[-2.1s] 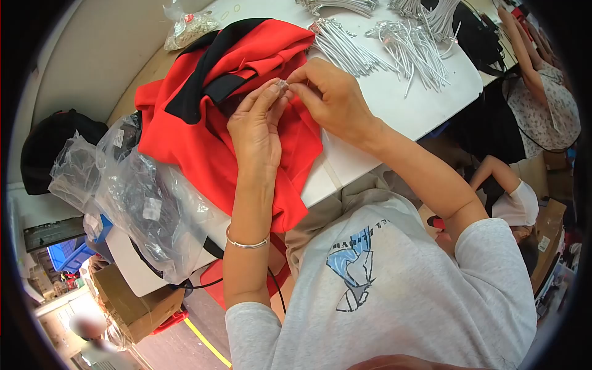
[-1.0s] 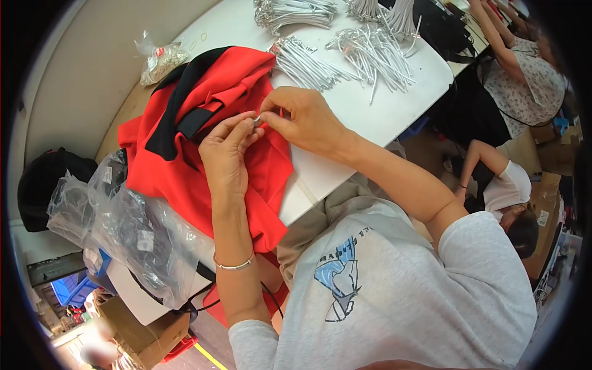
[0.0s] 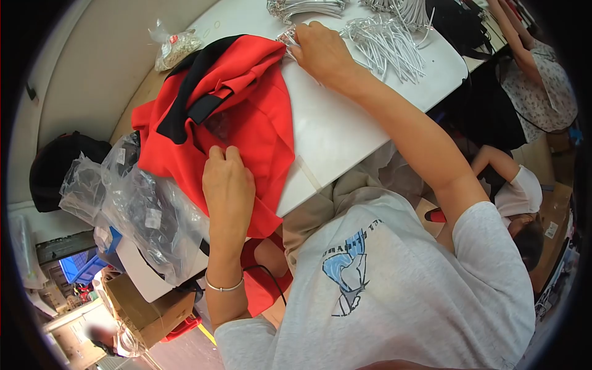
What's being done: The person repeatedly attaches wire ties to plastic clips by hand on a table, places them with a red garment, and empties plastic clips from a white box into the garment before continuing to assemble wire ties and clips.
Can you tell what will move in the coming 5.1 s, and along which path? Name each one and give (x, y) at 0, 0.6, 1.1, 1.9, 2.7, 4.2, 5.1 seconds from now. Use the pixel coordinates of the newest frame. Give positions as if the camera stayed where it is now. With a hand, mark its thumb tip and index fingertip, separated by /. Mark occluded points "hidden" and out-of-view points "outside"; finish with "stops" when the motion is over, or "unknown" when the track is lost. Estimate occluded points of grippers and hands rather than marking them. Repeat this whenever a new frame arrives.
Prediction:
white wire with metal terminal: hidden (287, 69) (282, 123) (284, 123) (267, 105) (342, 34) hidden
clear plastic clip: hidden (249, 111) (254, 108) (261, 103) (262, 108) (332, 34) hidden
left hand: (234, 170)/(233, 165) (243, 119)/(240, 103) unknown
right hand: (293, 46)/(303, 43) (272, 56)/(268, 62) (269, 102)/(269, 111) (270, 103)/(270, 113) (274, 110)/(272, 109) (343, 37)/(341, 29) (284, 47)/(285, 46)

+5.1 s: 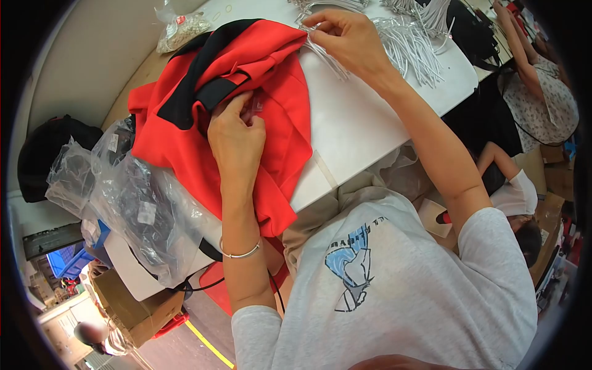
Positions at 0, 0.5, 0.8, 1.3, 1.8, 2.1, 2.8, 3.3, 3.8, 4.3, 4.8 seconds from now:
white wire with metal terminal: (324, 53) (280, 88) (276, 99) (276, 99) (280, 103) (282, 110) (281, 91) (279, 93) (277, 101) hidden hidden
clear plastic clip: hidden (260, 107) (269, 101) (271, 105) (275, 110) (282, 117) (274, 93) (273, 91) (271, 101) hidden hidden
left hand: (248, 116)/(246, 98) (252, 121)/(251, 109) (268, 102)/(269, 95) (276, 115)/(261, 79) (278, 115)/(263, 78) (272, 120)/(268, 93) (271, 96)/(272, 93) (267, 94)/(269, 88) (264, 100)/(266, 94) (275, 103)/(280, 103) (248, 106)/(248, 96)
right hand: (309, 35)/(308, 34) (286, 97)/(284, 96) (282, 103)/(281, 105) (286, 100)/(285, 106) (290, 104)/(289, 107) (291, 107)/(290, 108) (293, 96)/(289, 93) (291, 96)/(286, 92) (291, 101)/(281, 100) (295, 102)/(289, 103) (381, 27)/(384, 17)

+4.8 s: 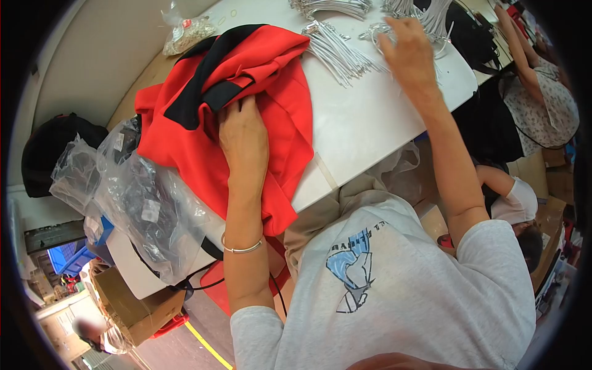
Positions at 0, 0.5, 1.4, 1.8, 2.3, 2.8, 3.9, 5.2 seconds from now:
white wire with metal terminal: hidden hidden (303, 115) (305, 116) (276, 96) (283, 101) hidden hidden
left hand: (252, 109)/(252, 99) (263, 107)/(263, 97) (268, 98)/(270, 89) (273, 96)/(273, 88) (262, 98)/(264, 92) (267, 99)/(270, 96) (243, 106)/(243, 99) (268, 99)/(269, 94)
right hand: (381, 32)/(384, 23) (316, 41)/(317, 36) (287, 90)/(284, 92) (289, 95)/(287, 96) (289, 99)/(279, 92) (301, 98)/(296, 97) (398, 26)/(399, 20) (286, 90)/(283, 91)

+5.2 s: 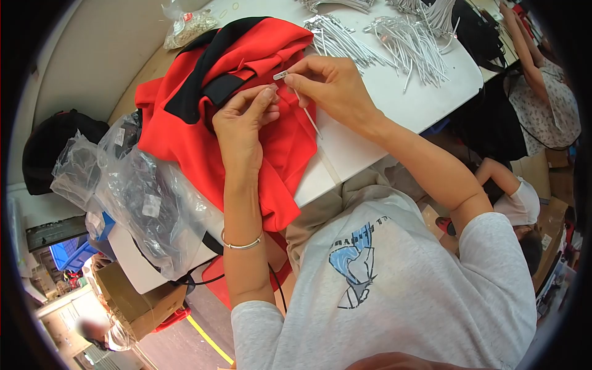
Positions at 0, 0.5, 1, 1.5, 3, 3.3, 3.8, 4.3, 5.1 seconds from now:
white wire with metal terminal: (305, 109) (319, 119) (280, 90) (273, 105) hidden hidden hidden hidden hidden
clear plastic clip: (273, 88) (279, 92) (276, 90) (271, 109) hidden hidden hidden hidden hidden
white wire with metal terminal: hidden hidden hidden hidden hidden hidden (326, 54) (323, 92) (326, 115)
left hand: (271, 92)/(272, 87) (270, 93)/(271, 86) (272, 91)/(273, 86) (268, 92)/(272, 88) (266, 99)/(264, 92) (274, 104)/(271, 97) (281, 97)/(281, 87) (279, 92)/(279, 84) (285, 96)/(283, 85)
right hand: (289, 83)/(286, 84) (292, 90)/(288, 94) (289, 91)/(285, 88) (287, 99)/(278, 96) (325, 34)/(328, 32) (321, 34)/(326, 33) (325, 41)/(332, 37) (304, 67)/(299, 70) (303, 91)/(304, 94)

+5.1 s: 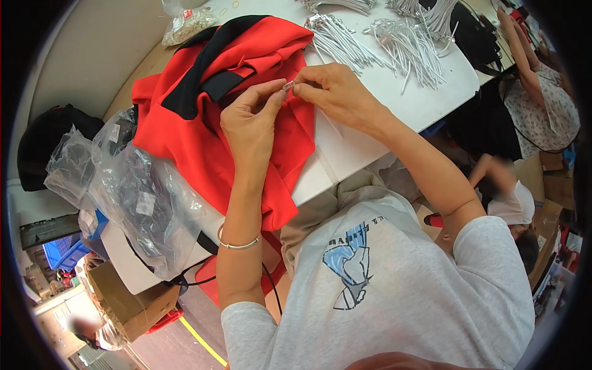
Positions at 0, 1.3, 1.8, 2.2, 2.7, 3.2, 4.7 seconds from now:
white wire with metal terminal: (323, 115) (294, 103) (261, 77) (254, 69) (199, 35) (268, 64) hidden
clear plastic clip: (286, 88) (230, 67) (212, 61) (197, 57) (177, 53) (256, 67) hidden
left hand: (282, 94)/(281, 84) (230, 79)/(236, 70) (221, 77)/(222, 68) (208, 68)/(210, 59) (172, 63)/(181, 51) (239, 75)/(241, 65) (252, 95)/(252, 77)
right hand: (301, 90)/(301, 94) (257, 72)/(266, 72) (233, 68)/(239, 59) (223, 67)/(229, 62) (215, 47)/(208, 50) (282, 67)/(278, 65) (312, 36)/(321, 33)

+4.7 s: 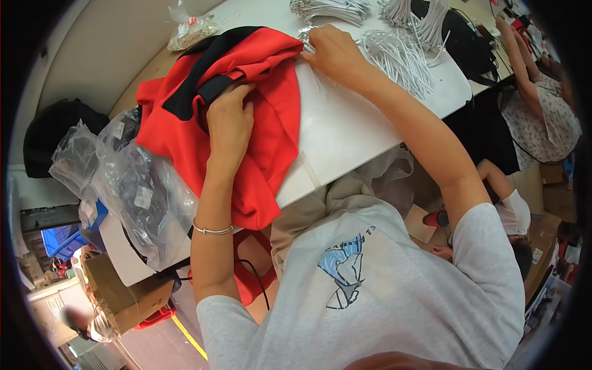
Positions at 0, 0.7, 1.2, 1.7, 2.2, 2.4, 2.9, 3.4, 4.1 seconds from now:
white wire with metal terminal: hidden (279, 51) (258, 81) (265, 91) (268, 88) (262, 89) (260, 95) (267, 97) (303, 55)
clear plastic clip: hidden hidden (257, 94) (260, 94) (262, 90) (258, 90) (256, 97) (262, 99) (291, 61)
white wire with metal terminal: hidden (273, 60) (269, 95) (269, 99) hidden hidden hidden hidden (299, 89)
left hand: (247, 102)/(249, 85) (258, 96)/(252, 88) (261, 98)/(255, 83) (261, 99)/(254, 80) (258, 93)/(260, 86) (251, 93)/(255, 88) (248, 95)/(252, 91) (256, 99)/(260, 93) (247, 91)/(251, 88)
right hand: (307, 47)/(315, 44) (286, 64)/(285, 63) (269, 84)/(266, 83) (272, 90)/(269, 88) (274, 90)/(272, 89) (273, 92)/(267, 89) (271, 94)/(263, 91) (276, 92)/(270, 92) (314, 60)/(310, 55)

